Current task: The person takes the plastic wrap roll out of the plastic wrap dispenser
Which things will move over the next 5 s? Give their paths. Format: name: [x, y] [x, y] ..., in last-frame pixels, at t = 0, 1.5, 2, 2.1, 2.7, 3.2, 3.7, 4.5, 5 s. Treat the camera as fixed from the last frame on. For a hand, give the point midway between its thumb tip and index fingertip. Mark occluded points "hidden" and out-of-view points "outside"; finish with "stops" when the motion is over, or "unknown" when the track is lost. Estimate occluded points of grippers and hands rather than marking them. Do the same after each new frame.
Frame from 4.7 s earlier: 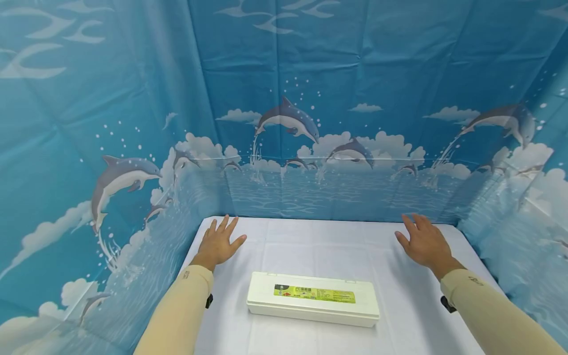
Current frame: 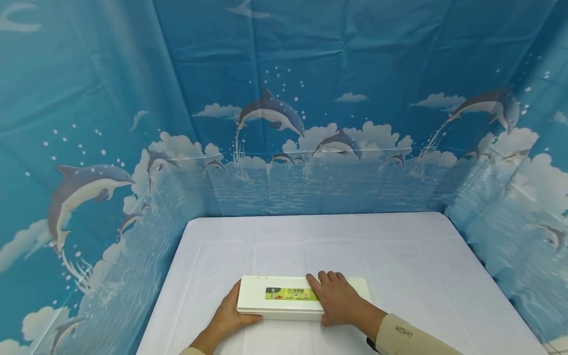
white dispenser lid with green label: [304, 295] [305, 292] [305, 291] [305, 290] [305, 289] [309, 274] [335, 264] [376, 256] [409, 264]
right hand: [324, 299] [326, 300] [325, 297] [324, 296] [323, 294] [324, 280] [350, 268] [391, 265] [420, 275]

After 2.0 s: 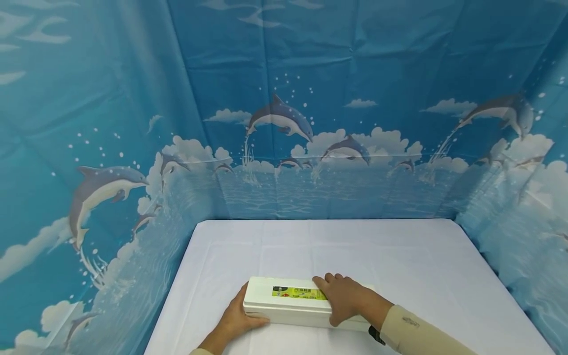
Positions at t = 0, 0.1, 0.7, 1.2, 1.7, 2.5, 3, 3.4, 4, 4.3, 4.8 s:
white dispenser lid with green label: [311, 295] [311, 294] [312, 293] [316, 278] [342, 268] [384, 261] [418, 271] [433, 283] stops
right hand: [332, 301] [331, 301] [330, 298] [331, 285] [358, 273] [399, 271] [430, 283] [443, 295] [430, 271] [412, 261] [386, 258]

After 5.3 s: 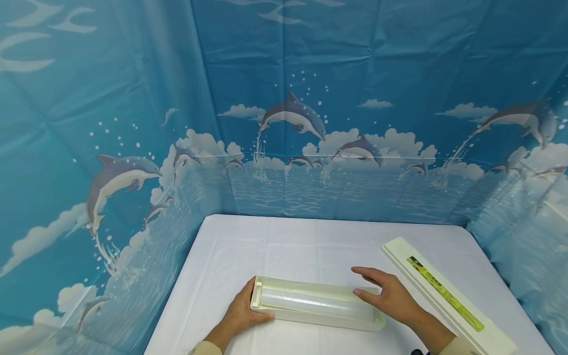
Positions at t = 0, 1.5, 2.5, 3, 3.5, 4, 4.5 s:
clear plastic wrap roll: [316, 304] [316, 304] [316, 303] [316, 301] [321, 294] [335, 272] [367, 253]
right hand: [361, 279] [341, 306] [343, 307] [343, 303] [352, 297] [369, 280] [397, 267]

